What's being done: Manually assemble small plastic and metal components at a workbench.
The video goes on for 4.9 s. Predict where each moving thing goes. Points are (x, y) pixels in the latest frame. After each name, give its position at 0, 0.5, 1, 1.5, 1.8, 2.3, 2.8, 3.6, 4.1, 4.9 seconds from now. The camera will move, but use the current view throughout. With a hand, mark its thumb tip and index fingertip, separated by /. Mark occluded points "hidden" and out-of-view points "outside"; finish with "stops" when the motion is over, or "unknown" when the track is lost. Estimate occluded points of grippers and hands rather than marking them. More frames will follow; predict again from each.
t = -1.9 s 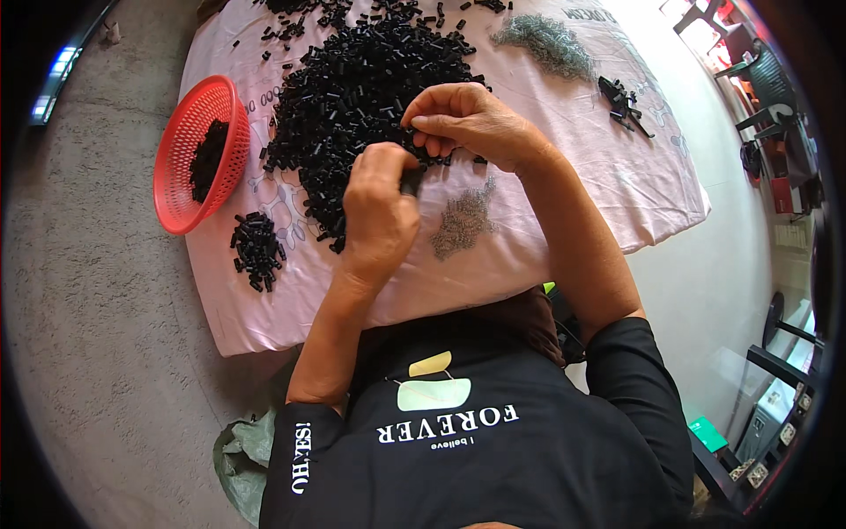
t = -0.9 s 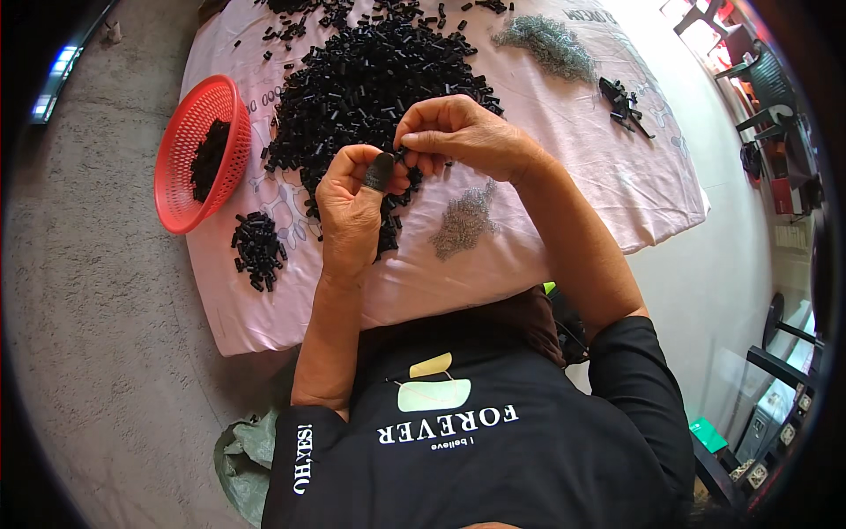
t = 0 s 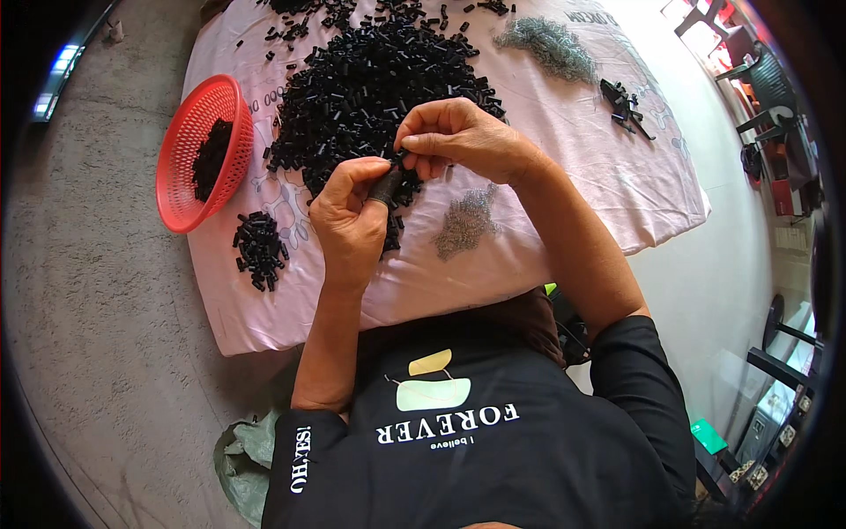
small black plastic clip: (399, 156) (399, 161) (391, 163) (392, 161) (389, 166) (391, 171) (392, 177) hidden hidden hidden
left hand: (379, 191)/(384, 164) (378, 193)/(389, 171) (370, 200)/(382, 178) (375, 204)/(385, 181) (372, 205)/(381, 183) (392, 196)/(386, 155) (383, 200)/(392, 159) (193, 169)/(181, 149) (352, 203)/(363, 177) (360, 205)/(369, 175)
right hand: (402, 139)/(398, 151) (401, 145)/(394, 153) (397, 151)/(389, 159) (401, 155)/(385, 151) (395, 157)/(379, 154) (400, 161)/(382, 148) (399, 167)/(384, 150) (403, 125)/(392, 122) (407, 124)/(402, 126) (394, 180)/(384, 174)

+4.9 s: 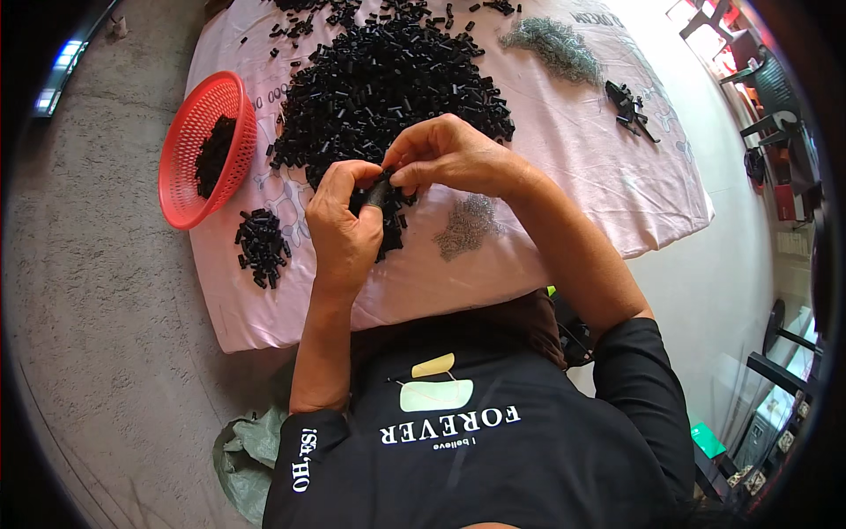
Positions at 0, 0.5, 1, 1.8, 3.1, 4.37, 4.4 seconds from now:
small black plastic clip: (389, 175) (413, 108) (416, 104) (405, 134) (401, 152) stops
left hand: (363, 204)/(373, 174) (407, 247)/(428, 231) (404, 242)/(428, 223) (410, 241)/(434, 225) (377, 215)/(392, 195) (402, 213)/(415, 192) (402, 213)/(416, 192)
right hand: (397, 179)/(387, 172) (424, 105)/(410, 102) (427, 99)/(415, 96) (411, 128)/(399, 128) (406, 146)/(396, 151) (408, 140)/(397, 142) (408, 141)/(397, 142)

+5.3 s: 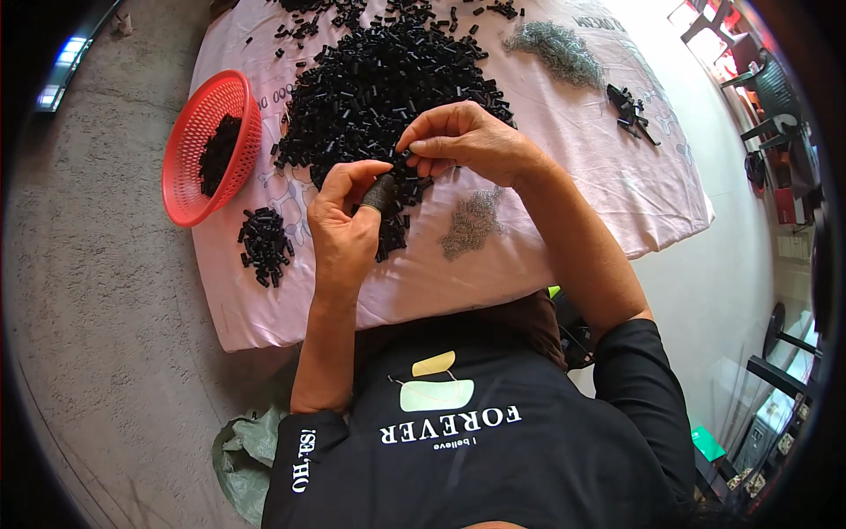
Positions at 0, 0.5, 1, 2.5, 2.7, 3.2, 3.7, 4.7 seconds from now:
small black plastic clip: (403, 155) (401, 164) (402, 169) (396, 180) (395, 180) (396, 183) (396, 187) (389, 191)
left hand: (373, 203)/(386, 168) (388, 191)/(390, 170) (379, 200)/(391, 180) (384, 209)/(397, 163) (386, 207)/(398, 166) (397, 209)/(395, 168) (398, 209)/(398, 170) (388, 208)/(388, 178)
right hand: (411, 146)/(400, 149) (409, 155)/(397, 157) (408, 159)/(396, 163) (398, 167)/(387, 158) (397, 170)/(387, 161) (399, 174)/(388, 161) (399, 183)/(386, 164) (403, 183)/(386, 173)

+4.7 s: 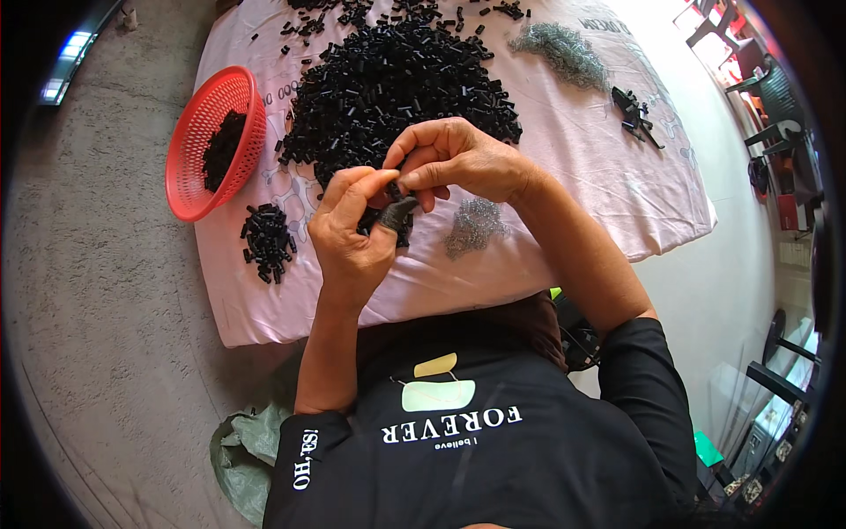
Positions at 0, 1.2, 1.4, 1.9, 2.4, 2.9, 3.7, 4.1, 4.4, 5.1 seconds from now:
small black plastic clip: hidden hidden hidden hidden hidden (407, 171) (406, 162) (406, 154) (403, 154) (396, 160)
left hand: (392, 206)/(393, 176) (389, 207)/(399, 191) (401, 209)/(410, 189) (404, 212)/(413, 184) (403, 194)/(412, 177) (377, 200)/(395, 169) (326, 161)/(332, 137) (337, 156)/(343, 135) (333, 169)/(344, 144) (372, 194)/(385, 162)
right hand: (408, 181)/(391, 171) (412, 141)/(411, 145) unknown

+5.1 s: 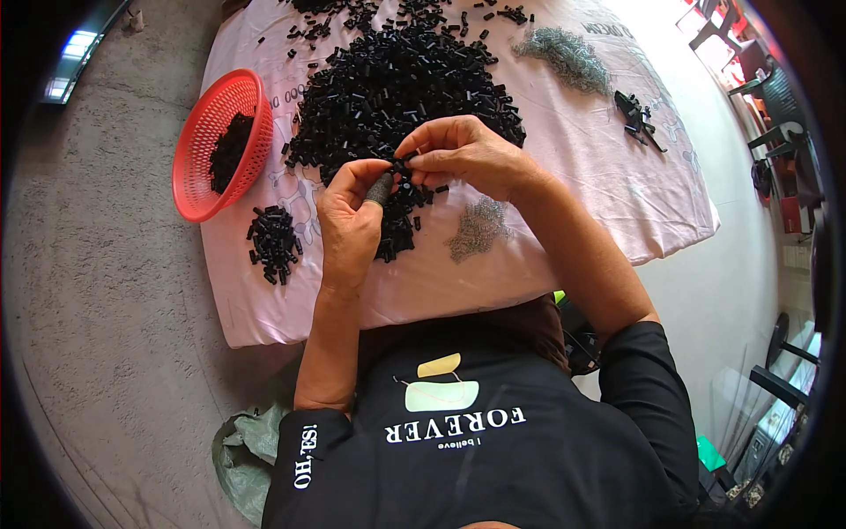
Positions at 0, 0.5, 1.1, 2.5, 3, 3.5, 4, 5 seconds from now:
small black plastic clip: (400, 164) (399, 165) (415, 132) (402, 173) (402, 175) (417, 156) (413, 154) (398, 171)
left hand: (377, 197)/(390, 166) (381, 188)/(387, 164) (409, 215)/(421, 194) (374, 206)/(385, 176) (375, 204)/(386, 179) (403, 190)/(415, 165) (395, 187)/(403, 165) (386, 195)/(387, 174)
right hand: (410, 159)/(400, 155) (410, 152)/(402, 154) (423, 128)/(418, 127) (410, 165)/(407, 163) (408, 168)/(406, 171) (415, 138)/(413, 145) (413, 137)/(412, 148) (405, 158)/(402, 166)

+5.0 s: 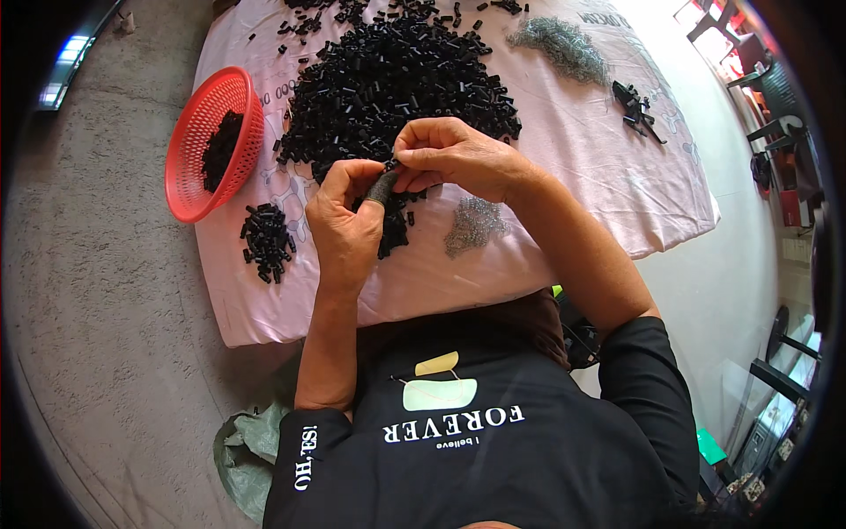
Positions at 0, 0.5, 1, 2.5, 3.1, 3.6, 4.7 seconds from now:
small black plastic clip: (391, 165) (395, 174) (390, 175) (392, 181) (389, 183) (390, 188) (391, 195)
left hand: (379, 190)/(379, 169) (373, 198)/(384, 179) (369, 202)/(380, 187) (389, 206)/(382, 196) (395, 203)/(380, 190) (400, 211)/(389, 164) (392, 211)/(384, 177)
right hand: (398, 152)/(396, 160) (398, 161)/(397, 164) (395, 164)/(393, 168) (398, 170)/(388, 177) (393, 172)/(384, 179) (394, 174)/(383, 184) (394, 188)/(392, 200)

